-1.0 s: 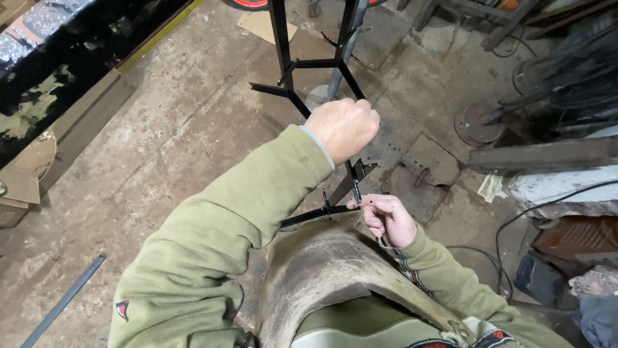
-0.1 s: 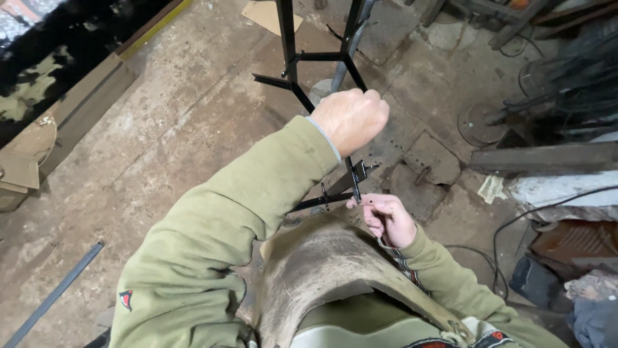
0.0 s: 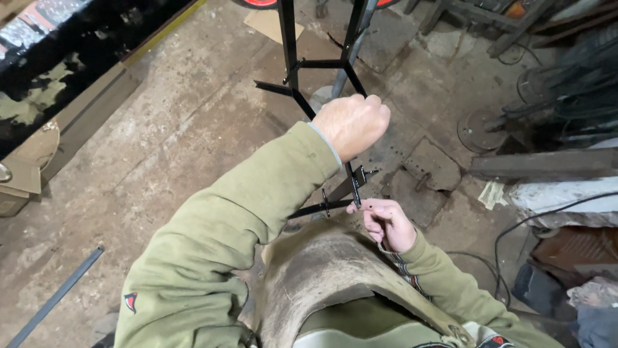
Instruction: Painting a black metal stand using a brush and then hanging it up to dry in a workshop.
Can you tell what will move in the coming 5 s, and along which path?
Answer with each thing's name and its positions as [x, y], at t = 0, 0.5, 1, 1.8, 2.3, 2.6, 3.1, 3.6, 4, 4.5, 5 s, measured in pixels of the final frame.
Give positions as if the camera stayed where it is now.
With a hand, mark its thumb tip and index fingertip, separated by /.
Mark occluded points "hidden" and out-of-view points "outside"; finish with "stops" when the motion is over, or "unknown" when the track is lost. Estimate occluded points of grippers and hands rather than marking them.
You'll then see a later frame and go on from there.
black metal stand: [340, 188] [339, 189] [330, 186] [299, 146] [283, 161] [266, 163] [260, 149] [253, 124] [235, 124] [233, 127] [239, 131]
bent wire hook: [379, 244] [378, 244] [377, 235] [326, 104] [294, 106] [276, 108] [236, 45] outside outside outside [159, 0]
left hand: [372, 122]/[369, 122] [372, 128]/[368, 128] [356, 140]/[351, 142] [318, 109]/[314, 113] [288, 88]/[285, 85] [269, 84]/[267, 72] [93, 108]/outside [32, 116]/outside [39, 116]/outside [29, 113]/outside [42, 115]/outside
right hand: [377, 208]/[351, 212] [373, 211]/[349, 212] [366, 216]/[356, 221] [329, 115]/[329, 101] [302, 100]/[303, 91] [285, 94]/[287, 86] [235, 31]/[241, 29] outside outside outside outside

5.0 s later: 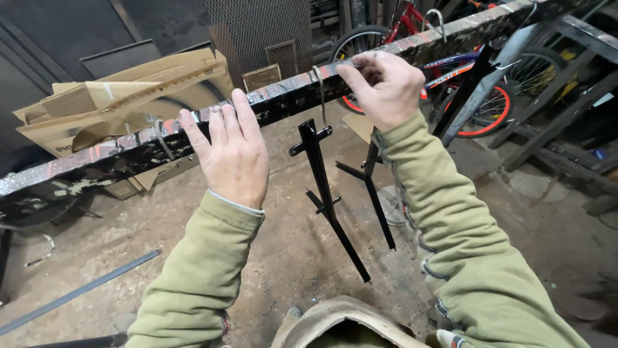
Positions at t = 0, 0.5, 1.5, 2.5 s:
left hand: [246, 130]/[232, 91] [245, 131]/[235, 104] outside [207, 345]/[202, 341]
right hand: [342, 71]/[354, 68] [372, 234]/[383, 236] [404, 317]/[416, 315] outside

